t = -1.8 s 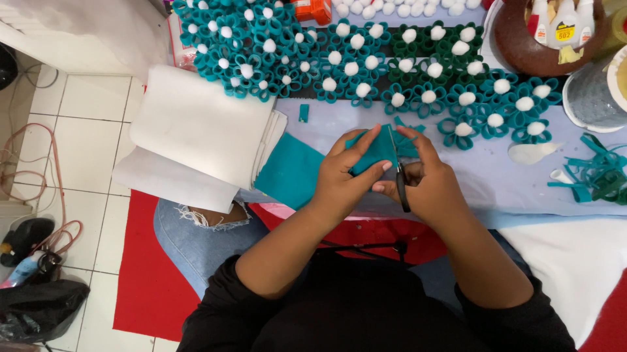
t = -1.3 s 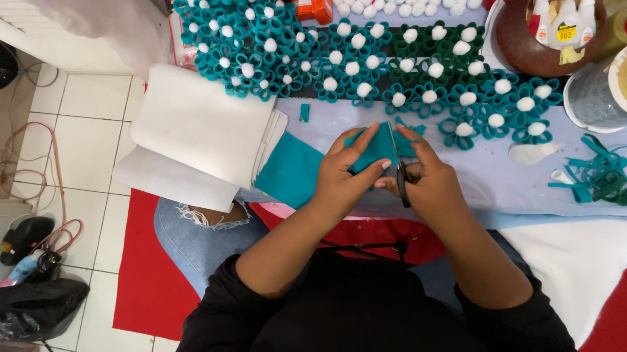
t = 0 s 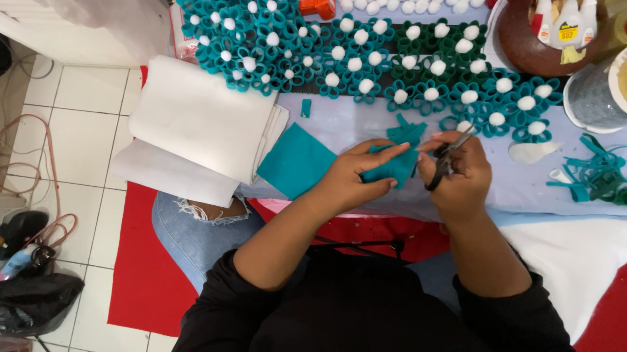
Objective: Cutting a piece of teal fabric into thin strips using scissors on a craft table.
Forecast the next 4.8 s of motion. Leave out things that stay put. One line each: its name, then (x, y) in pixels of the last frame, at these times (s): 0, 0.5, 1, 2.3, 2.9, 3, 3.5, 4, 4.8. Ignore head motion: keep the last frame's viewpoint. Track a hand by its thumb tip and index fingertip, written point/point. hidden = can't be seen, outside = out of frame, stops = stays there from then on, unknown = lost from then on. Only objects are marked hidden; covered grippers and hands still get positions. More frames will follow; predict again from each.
black-handled scissors: (444, 156) hidden hidden (395, 178) (394, 175) (394, 174) (396, 171) stops
small teal fabric piece: (394, 164) (382, 145) (380, 145) (368, 139) (366, 137) (366, 137) (372, 143) (373, 145) (376, 152)
left hand: (397, 181)/(405, 143) (379, 158)/(383, 125) (371, 149)/(384, 125) (378, 153)/(361, 113) (376, 151)/(360, 112) (376, 151)/(360, 112) (385, 160)/(373, 119) (385, 160)/(373, 119) (388, 169)/(380, 127)

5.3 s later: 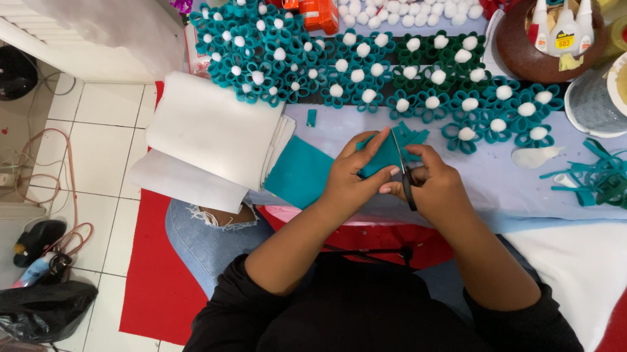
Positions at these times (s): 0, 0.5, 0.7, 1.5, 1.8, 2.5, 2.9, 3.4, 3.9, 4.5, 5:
black-handled scissors: (405, 171) (406, 169) (418, 166) (428, 162) (448, 158) (464, 156) (454, 155) (462, 151) (410, 179) (407, 182) (406, 181)
small teal fabric piece: (382, 154) (381, 152) (379, 152) (393, 172) (394, 173) (381, 150) (374, 146) (375, 144) (373, 141) (379, 145) (377, 146)
left hand: (394, 169)/(383, 129) (392, 166)/(386, 126) (389, 164)/(385, 126) (380, 178)/(408, 155) (378, 179)/(410, 161) (374, 162)/(389, 143) (380, 153)/(386, 129) (376, 148)/(381, 135) (379, 149)/(367, 117) (389, 158)/(375, 119) (386, 158)/(374, 119)
right hand: (383, 185)/(405, 153) (387, 181)/(409, 160) (397, 175)/(417, 155) (415, 164)/(428, 134) (423, 156)/(442, 138) (433, 146)/(460, 133) (423, 159)/(438, 139) (436, 148)/(450, 141) (390, 190)/(409, 179) (386, 197)/(402, 185) (386, 193)/(401, 184)

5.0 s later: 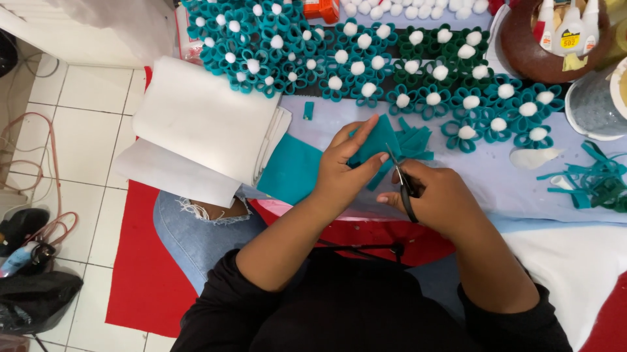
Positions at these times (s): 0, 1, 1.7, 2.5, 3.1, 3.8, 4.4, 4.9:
black-handled scissors: (401, 180) (404, 174) (406, 172) (436, 165) (457, 152) (435, 160) (414, 184) (402, 182)
small teal fabric piece: (373, 143) (382, 148) (385, 153) (383, 151) (397, 153) (391, 148) (371, 134) (377, 139)
left hand: (382, 155)/(372, 116) (391, 163)/(384, 124) (396, 168)/(391, 127) (389, 165)/(389, 120) (375, 150)/(391, 139) (375, 153)/(386, 134) (377, 148)/(359, 115) (383, 156)/(367, 120)
right hand: (381, 192)/(396, 182) (383, 189)/(399, 175) (380, 187)/(405, 140) (402, 169)/(418, 140) (422, 153)/(444, 137) (404, 160)/(422, 141) (389, 196)/(406, 187) (377, 194)/(392, 186)

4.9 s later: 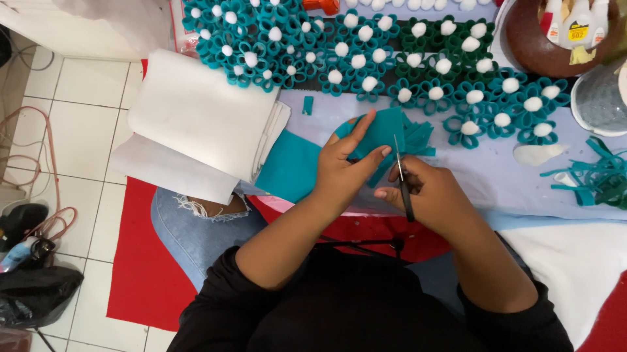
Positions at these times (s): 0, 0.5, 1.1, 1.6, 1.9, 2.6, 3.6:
black-handled scissors: (403, 179) (403, 177) (399, 175) (398, 173) (402, 172) (405, 167) (407, 167)
small teal fabric piece: (377, 135) (375, 133) (377, 132) (375, 130) (380, 133) (385, 138) (387, 143)
left hand: (383, 152)/(367, 115) (380, 151)/(363, 115) (381, 152)/(363, 116) (380, 150)/(361, 115) (386, 154)/(368, 115) (390, 157)/(377, 118) (388, 162)/(384, 125)
right hand: (377, 191)/(392, 183) (378, 189)/(393, 183) (374, 185)/(391, 180) (377, 183)/(391, 180) (378, 182)/(393, 177) (381, 178)/(398, 172) (394, 182)/(407, 177)

